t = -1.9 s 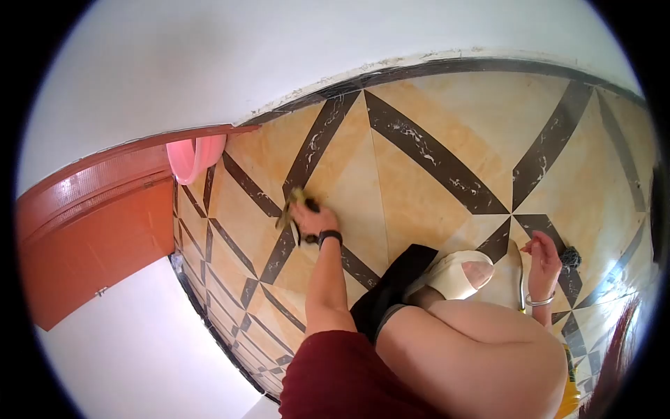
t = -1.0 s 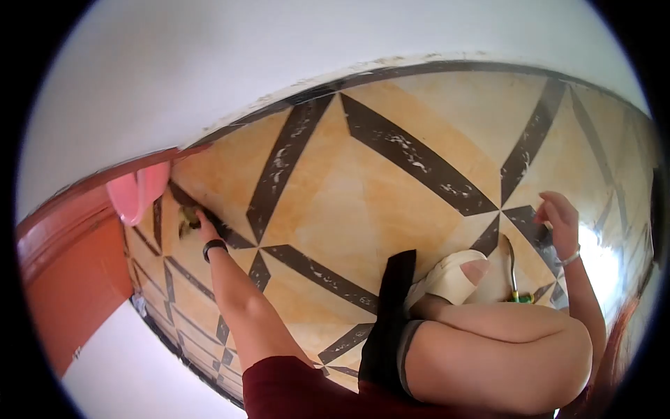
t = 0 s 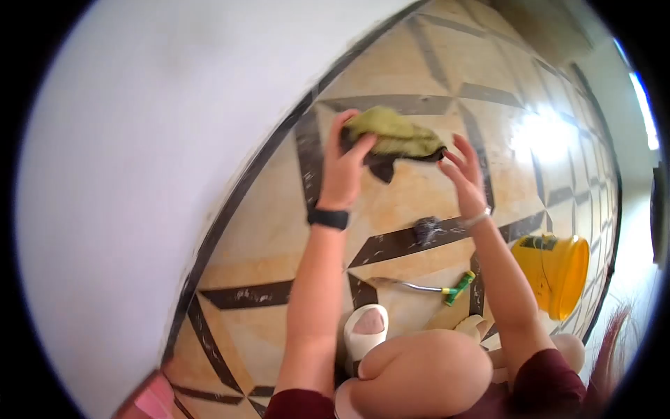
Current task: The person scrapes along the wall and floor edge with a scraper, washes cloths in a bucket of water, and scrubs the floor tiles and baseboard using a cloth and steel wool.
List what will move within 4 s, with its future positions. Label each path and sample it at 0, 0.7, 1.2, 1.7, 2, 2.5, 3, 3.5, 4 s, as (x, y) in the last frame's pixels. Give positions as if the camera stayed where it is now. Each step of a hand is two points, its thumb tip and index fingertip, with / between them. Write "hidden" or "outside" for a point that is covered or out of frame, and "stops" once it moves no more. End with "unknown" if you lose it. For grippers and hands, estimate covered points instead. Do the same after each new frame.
green and dark gray cloth: (389, 138) (618, 295) (529, 257) (519, 260) (530, 278) (594, 277) (537, 286) (597, 291) (577, 283)
left hand: (370, 134)/(360, 114) (606, 296)/(616, 260) (561, 297)/(564, 292) (556, 303)/(558, 295) (574, 278)/(587, 268) (604, 265)/(602, 262) (570, 289)/(571, 286) (585, 285)/(590, 278) (573, 280)/(577, 269)
right hand: (445, 162)/(459, 134) (622, 314)/(623, 300) (536, 261)/(537, 253) (523, 263)/(522, 253) (536, 254)/(532, 250) (595, 288)/(595, 280) (513, 283)/(511, 274) (604, 299)/(608, 297) (587, 287)/(583, 277)

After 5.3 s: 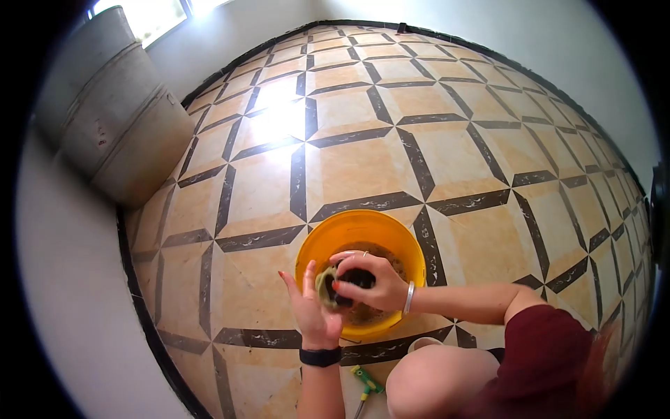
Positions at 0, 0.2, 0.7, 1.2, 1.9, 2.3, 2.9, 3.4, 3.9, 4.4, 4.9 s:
green and dark gray cloth: (343, 285) (340, 296) (337, 284) (335, 277) outside outside outside outside outside outside outside
left hand: (290, 272)/(323, 259) (301, 274)/(320, 262) (342, 262)/(335, 270) (303, 254)/(304, 262) outside outside outside outside outside outside outside
right hand: (341, 288)/(339, 278) (327, 300)/(321, 286) (337, 250)/(327, 260) (330, 265)/(317, 257) (169, 395)/(176, 403) outside outside outside outside (233, 407)/(209, 390) outside

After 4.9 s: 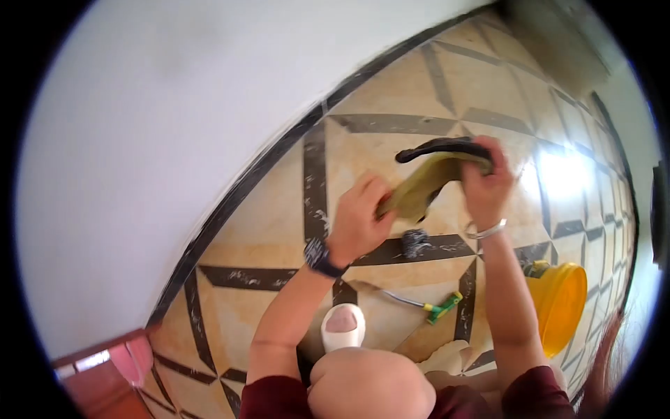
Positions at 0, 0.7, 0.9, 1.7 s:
green and dark gray cloth: (434, 174) (456, 145) (443, 168) (161, 277)
left hand: (391, 206)/(387, 198) (423, 176)/(418, 153) (409, 215)/(407, 191) (180, 268)/(177, 275)
right hand: (474, 164)/(477, 142) (482, 140)/(478, 118) (466, 150)/(442, 141) (380, 255)/(373, 246)

